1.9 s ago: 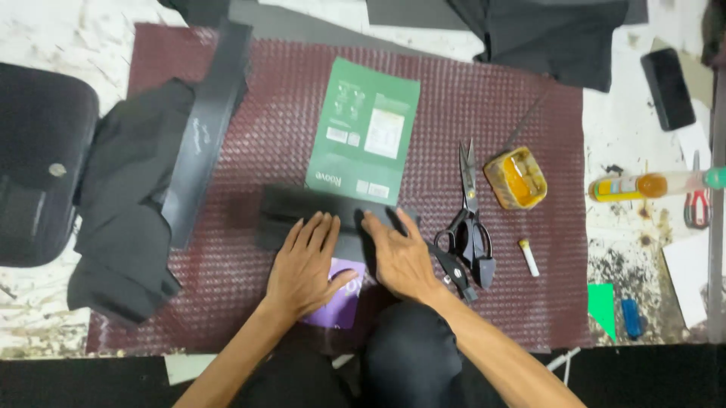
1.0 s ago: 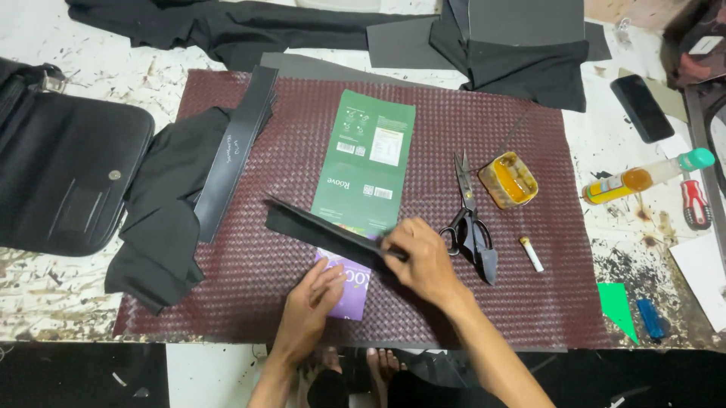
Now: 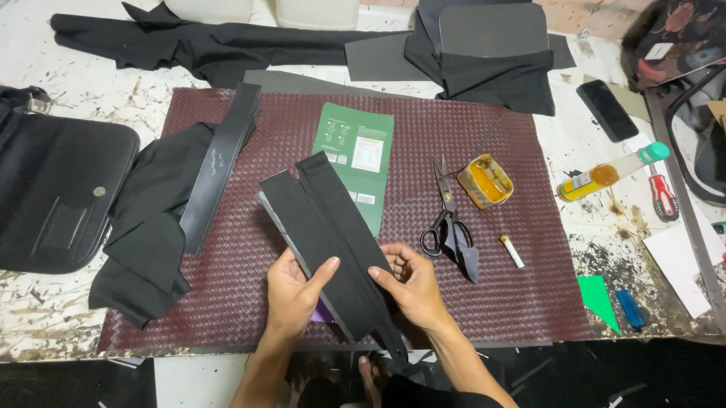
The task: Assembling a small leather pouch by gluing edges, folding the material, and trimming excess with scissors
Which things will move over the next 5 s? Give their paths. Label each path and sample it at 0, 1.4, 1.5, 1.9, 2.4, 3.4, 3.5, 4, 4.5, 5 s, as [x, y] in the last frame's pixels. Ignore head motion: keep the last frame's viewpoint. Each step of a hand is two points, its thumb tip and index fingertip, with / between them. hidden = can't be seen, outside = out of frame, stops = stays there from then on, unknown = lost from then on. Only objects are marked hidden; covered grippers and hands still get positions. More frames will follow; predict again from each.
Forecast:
black zippered leather panel: [329, 247] [346, 226] [332, 230] [308, 232] [308, 239] stops
black-handled scissors: [447, 211] [447, 211] [447, 211] [447, 211] [473, 190] [427, 196] [428, 198] [437, 213] stops
grey leather scrap: [465, 255] [465, 255] [465, 255] [471, 237] [489, 224] [495, 264] [553, 276] [501, 165] [510, 166] [499, 180]
narrow grey strip: [491, 128] [491, 128] [491, 128] [491, 128] [491, 128] [491, 128] [491, 128] [491, 128] [491, 128] [447, 135]
left hand: [332, 267]/[327, 244] [324, 255]/[298, 216] [341, 266]/[346, 249] [323, 253]/[319, 233] [321, 255]/[321, 244] [404, 196]/[395, 209] [408, 200]/[400, 215] [417, 234]/[406, 248] stops
right hand: [372, 275]/[372, 256] [380, 302]/[375, 242] [374, 299]/[364, 266] [470, 250]/[475, 244] [504, 230]/[504, 222] [530, 275]/[528, 270] [584, 286]/[582, 281] [515, 144]/[542, 124] [468, 168]/[473, 153] [428, 179]/[437, 174]

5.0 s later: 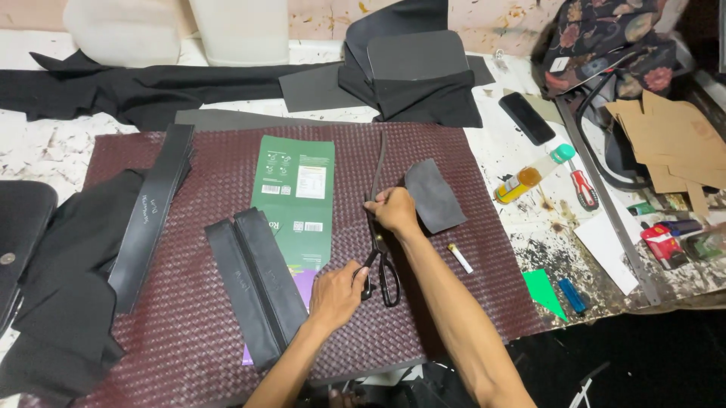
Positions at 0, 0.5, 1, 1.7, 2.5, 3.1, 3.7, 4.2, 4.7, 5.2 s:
black zippered leather panel: [256, 286] [256, 286] [256, 286] [254, 294] [239, 271] [226, 248] [223, 242] [223, 239] [227, 239] [247, 249]
black-handled scissors: [379, 245] [374, 249] [362, 251] [360, 254] [355, 312] [330, 354] [330, 347] [330, 345] [334, 340] [335, 336]
narrow grey strip: [379, 165] [408, 119] [418, 397] hidden hidden hidden hidden hidden hidden hidden
left hand: [361, 270]/[356, 283] [359, 270]/[356, 284] [349, 277]/[350, 279] [256, 319]/[198, 282] [243, 280]/[227, 251] [229, 252]/[204, 223] [239, 254]/[205, 219] [242, 253]/[204, 216] [248, 250]/[213, 215] [267, 261]/[237, 224]
right hand: [369, 208]/[378, 202] [406, 158]/[406, 147] [475, 315]/[478, 299] [365, 293]/[382, 278] [359, 336]/[362, 343] [335, 401]/[336, 380] [334, 398]/[342, 379] [334, 390]/[349, 385] [334, 381]/[353, 383] [332, 374]/[349, 375]

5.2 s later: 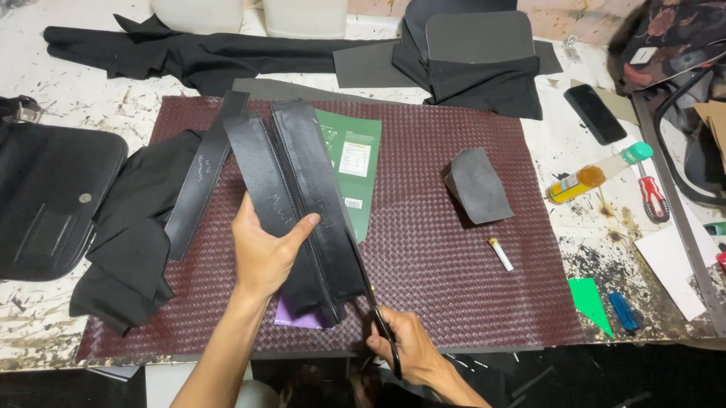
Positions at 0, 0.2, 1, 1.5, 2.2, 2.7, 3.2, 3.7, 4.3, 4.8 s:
black zippered leather panel: [295, 211] [294, 211] [307, 222] [314, 228] [337, 244] [346, 254] [358, 265] [338, 260] [333, 255] [333, 257]
black-handled scissors: [372, 300] [372, 298] [376, 298] [378, 298] [388, 287] [395, 284] [409, 271] [421, 258] [430, 239] [434, 238]
left hand: [314, 221]/[289, 183] [313, 222]/[287, 185] [325, 235]/[304, 198] [330, 243]/[311, 203] [350, 262]/[334, 223] [357, 272]/[345, 232] [364, 286]/[357, 240] [345, 277]/[337, 230] [330, 276]/[320, 234] [331, 277]/[318, 232]
right hand: [364, 338]/[379, 342] [363, 341]/[376, 339] [365, 330]/[379, 339] [365, 328]/[378, 338] [370, 311]/[372, 317] [374, 298]/[379, 313] [383, 288]/[373, 274] [407, 288]/[399, 303] [404, 272]/[442, 279] [407, 268]/[445, 278]

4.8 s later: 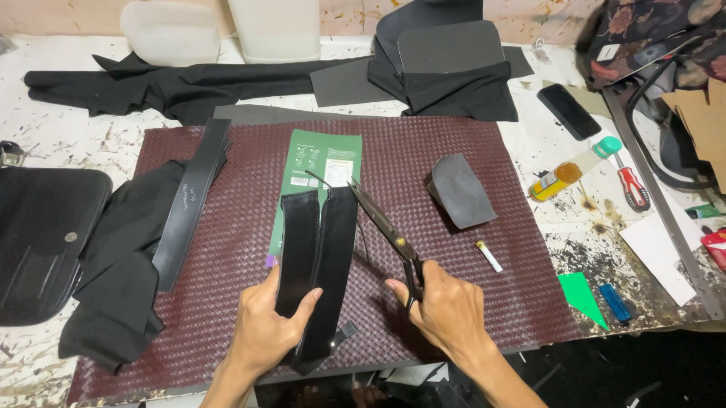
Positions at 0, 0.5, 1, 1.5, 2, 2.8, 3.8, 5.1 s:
black zippered leather panel: [315, 275] [288, 274] [230, 272] [248, 264] [285, 267] [157, 203] [316, 304] [303, 292]
thin black leather trimming: [357, 221] [357, 221] [357, 221] [382, 350] [343, 279] hidden hidden hidden
left hand: [315, 296]/[298, 252] [295, 298]/[286, 271] [237, 287]/[227, 253] [256, 277]/[247, 247] [295, 293]/[287, 265] [209, 249]/[193, 225] [295, 297]/[300, 254] [290, 299]/[285, 249]
right hand: [391, 280]/[429, 286] [407, 277]/[438, 289] [360, 245]/[378, 231] [450, 340]/[433, 340] [351, 237]/[340, 221] [383, 356]/[370, 358] [346, 271]/[334, 250] [342, 303]/[332, 300]

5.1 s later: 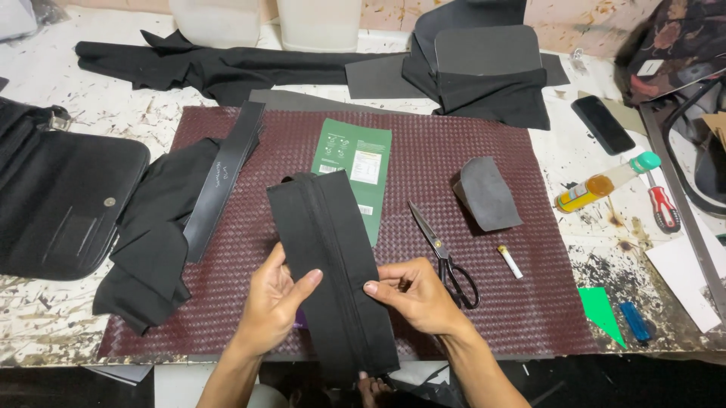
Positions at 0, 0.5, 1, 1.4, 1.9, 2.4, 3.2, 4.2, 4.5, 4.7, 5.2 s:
black zippered leather panel: [332, 275] [317, 261] [282, 222] [291, 228] [288, 228] [281, 226] [287, 230] [281, 223] [286, 209] [297, 233] [353, 255]
left hand: [320, 281]/[319, 232] [289, 248]/[280, 212] [274, 251]/[237, 212] [278, 253]/[246, 210] [275, 252]/[243, 212] [269, 249]/[233, 210] [279, 256]/[240, 218] [270, 244]/[229, 205] [291, 245]/[262, 210] [332, 263]/[332, 238] [308, 257]/[303, 220]
right hand: [369, 290]/[358, 287] [406, 243]/[382, 232] [358, 279]/[352, 273] [365, 272]/[358, 262] [364, 286]/[359, 268] [359, 283]/[359, 283] [346, 286]/[349, 275] [372, 287]/[364, 237] [396, 255]/[403, 237] [408, 251]/[378, 246] [376, 305]/[363, 256]

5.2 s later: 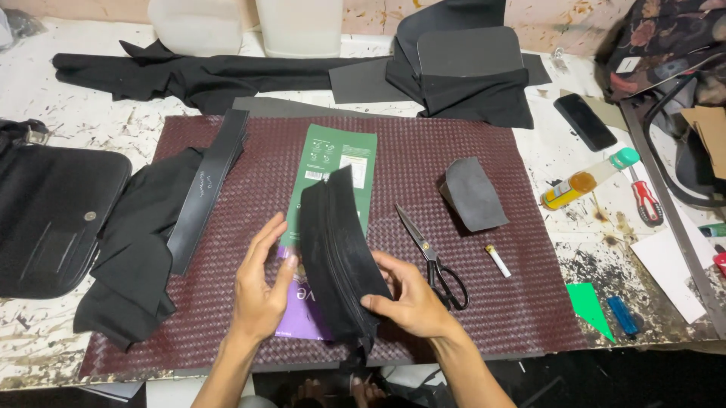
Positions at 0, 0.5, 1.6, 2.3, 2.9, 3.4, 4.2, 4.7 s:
black zippered leather panel: [338, 258] [342, 303] [334, 293] [334, 295] [341, 297] [355, 297] [342, 304] [341, 305]
left hand: [293, 262]/[287, 225] [349, 327]/[329, 234] [318, 281]/[312, 245] [317, 278]/[312, 251] [319, 288]/[316, 254] [313, 285]/[293, 244] [298, 279]/[262, 256] [300, 277]/[262, 267]
right hand: [362, 307]/[348, 258] [384, 325]/[350, 294] [376, 277]/[377, 261] [383, 271]/[379, 258] [389, 271]/[386, 267] [404, 272]/[402, 266] [396, 282]/[392, 281] [395, 287]/[391, 286]

